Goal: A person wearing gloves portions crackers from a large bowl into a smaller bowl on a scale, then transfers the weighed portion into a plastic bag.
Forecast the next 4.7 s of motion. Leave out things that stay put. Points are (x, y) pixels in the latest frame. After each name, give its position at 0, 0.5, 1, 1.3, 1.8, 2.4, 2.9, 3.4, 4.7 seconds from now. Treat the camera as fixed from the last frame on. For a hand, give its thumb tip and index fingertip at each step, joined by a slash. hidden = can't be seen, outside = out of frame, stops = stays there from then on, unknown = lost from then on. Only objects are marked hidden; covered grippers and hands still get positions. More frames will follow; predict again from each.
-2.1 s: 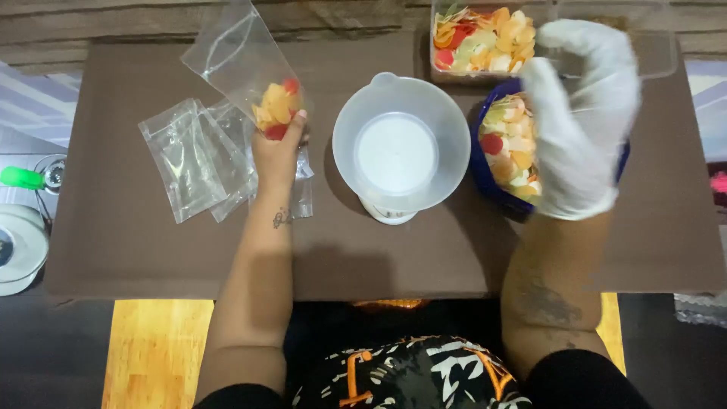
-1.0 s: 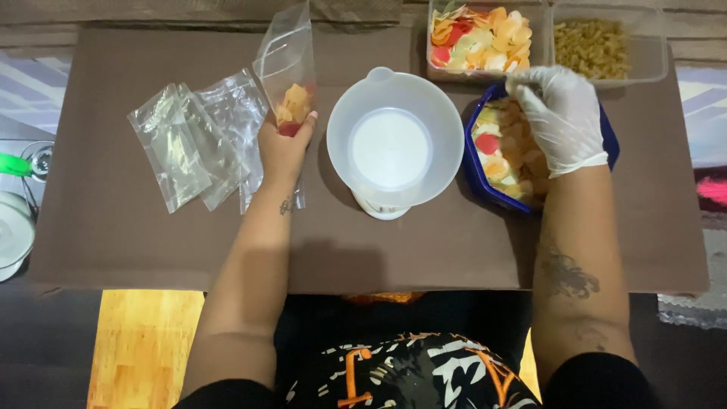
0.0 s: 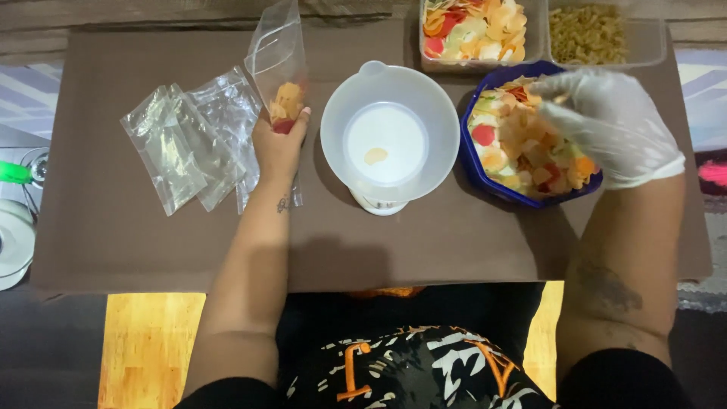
yellow oval cracker: hidden hidden (559, 106) (408, 134) (367, 136) stops
orange oval cracker: hidden hidden (561, 108) (410, 136) (399, 147) stops
peach oval cracker: hidden hidden hidden hidden hidden (521, 139) (508, 116) (405, 163) (405, 163)
right hand: (540, 101)/(534, 113) (536, 143)/(528, 145) (551, 112)/(553, 109) (416, 139)/(417, 127) (447, 116)/(431, 112) (512, 148)/(515, 133) (494, 112)/(473, 116) (485, 107)/(467, 83) (407, 137)/(406, 133)

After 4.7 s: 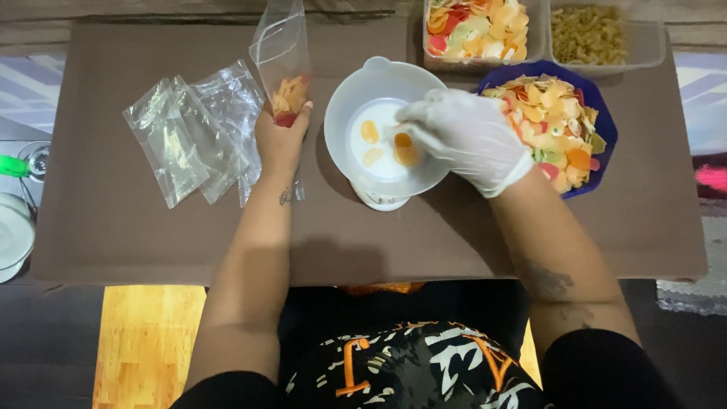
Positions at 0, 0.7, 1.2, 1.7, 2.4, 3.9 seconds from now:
orange round cracker: hidden hidden (537, 139) (456, 117) (372, 160) (372, 160)
green cracker: hidden hidden (537, 139) (452, 119) (357, 151) (357, 151)
right hand: (409, 131)/(409, 127) (528, 140)/(526, 135) (531, 150)/(539, 145) (443, 123)/(442, 123) (524, 91)/(510, 58) (395, 129)/(404, 136)

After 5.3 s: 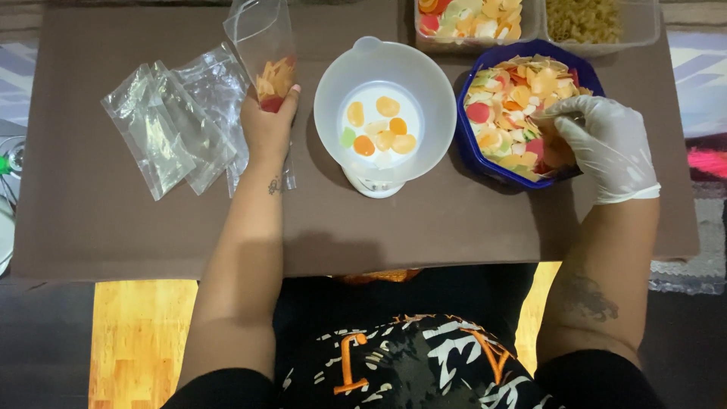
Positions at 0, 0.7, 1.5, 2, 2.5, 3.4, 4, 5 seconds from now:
green cracker: (548, 114) (520, 83) (370, 111) stops
red round cracker: hidden hidden hidden hidden (530, 148) (571, 96) (422, 99) (342, 128)
right hand: (555, 121)/(551, 119) (514, 92)/(517, 81) (406, 114)/(366, 119) (555, 77)/(545, 47) (531, 164)/(525, 120) (559, 106)/(554, 107) (424, 104)/(411, 105) (498, 112)/(508, 98)

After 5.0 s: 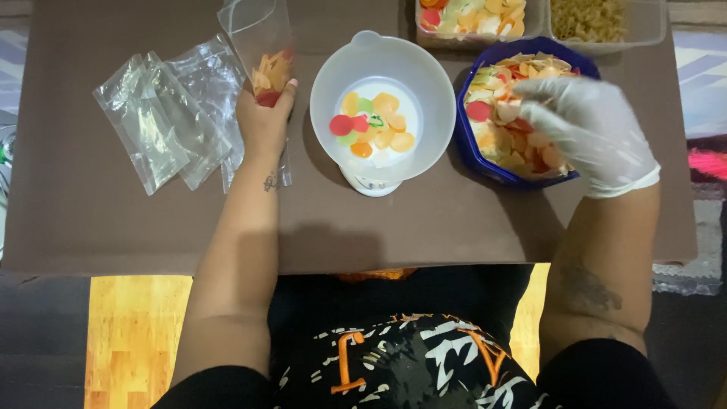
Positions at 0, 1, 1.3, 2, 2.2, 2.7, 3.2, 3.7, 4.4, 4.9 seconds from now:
red round cracker: (478, 110) (482, 115) (496, 112) (563, 103) (565, 98) (412, 112) (375, 147) stops
right hand: (499, 111)/(509, 97) (475, 120)/(472, 95) (493, 114)/(492, 110) (555, 115)/(552, 104) (550, 112)/(550, 99) (397, 123)/(395, 121) (477, 82)/(451, 52) (490, 109)/(484, 84) (495, 99)/(488, 87) (526, 98)/(527, 75)

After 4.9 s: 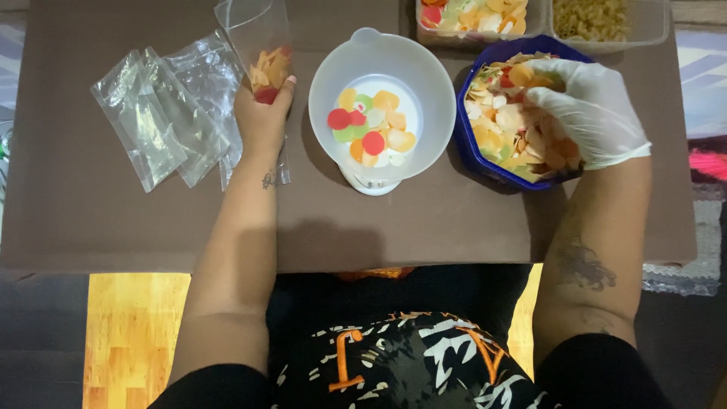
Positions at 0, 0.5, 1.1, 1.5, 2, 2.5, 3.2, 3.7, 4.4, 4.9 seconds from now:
clear plastic bag with crackers: (256, 47) (257, 46) (263, 45) (262, 46) (258, 41) (258, 43) (258, 45) (260, 46) (271, 43) (300, 40)
left hand: (291, 80)/(277, 83) (290, 80)/(278, 78) (293, 78)/(280, 75) (292, 80)/(279, 76) (291, 80)/(273, 81) (291, 79)/(278, 76) (291, 78)/(279, 80) (292, 77)/(278, 74) (294, 78)/(279, 67) (301, 73)/(283, 60)
right hand: (528, 95)/(529, 72) (484, 91)/(466, 56) (405, 87)/(391, 69) (555, 80)/(555, 55) (502, 99)/(515, 57) (522, 101)/(504, 79) (541, 79)/(527, 64) (506, 69)/(499, 44) (399, 86)/(371, 85) (355, 9)/(325, 3)

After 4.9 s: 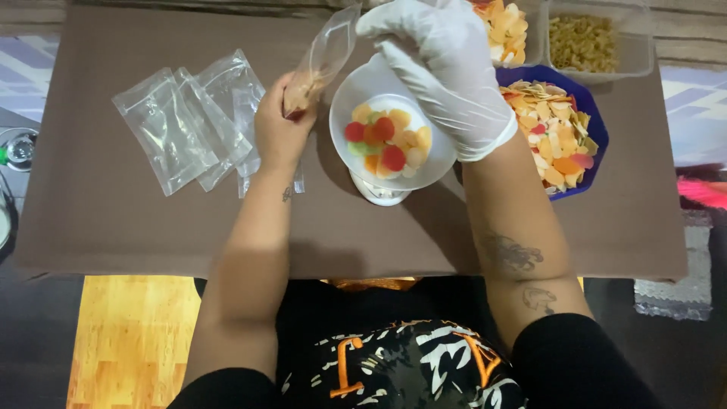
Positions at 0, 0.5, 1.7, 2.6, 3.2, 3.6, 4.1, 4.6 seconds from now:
clear plastic bag with crackers: (323, 61) (320, 58) (291, 56) (321, 72) (318, 73) (324, 83) (334, 98) (332, 91)
left hand: (322, 90)/(304, 78) (313, 101)/(300, 75) (312, 96)/(282, 78) (311, 104)/(296, 71) (320, 108)/(298, 82) (324, 113)/(302, 82) stops
right hand: (384, 35)/(359, 29) (404, 23)/outside (393, 122)/(401, 115) (416, 69)/(426, 38) (385, 146)/(379, 115) (384, 130)/(380, 124) (390, 88)/(389, 71) (411, 78)/(416, 49)

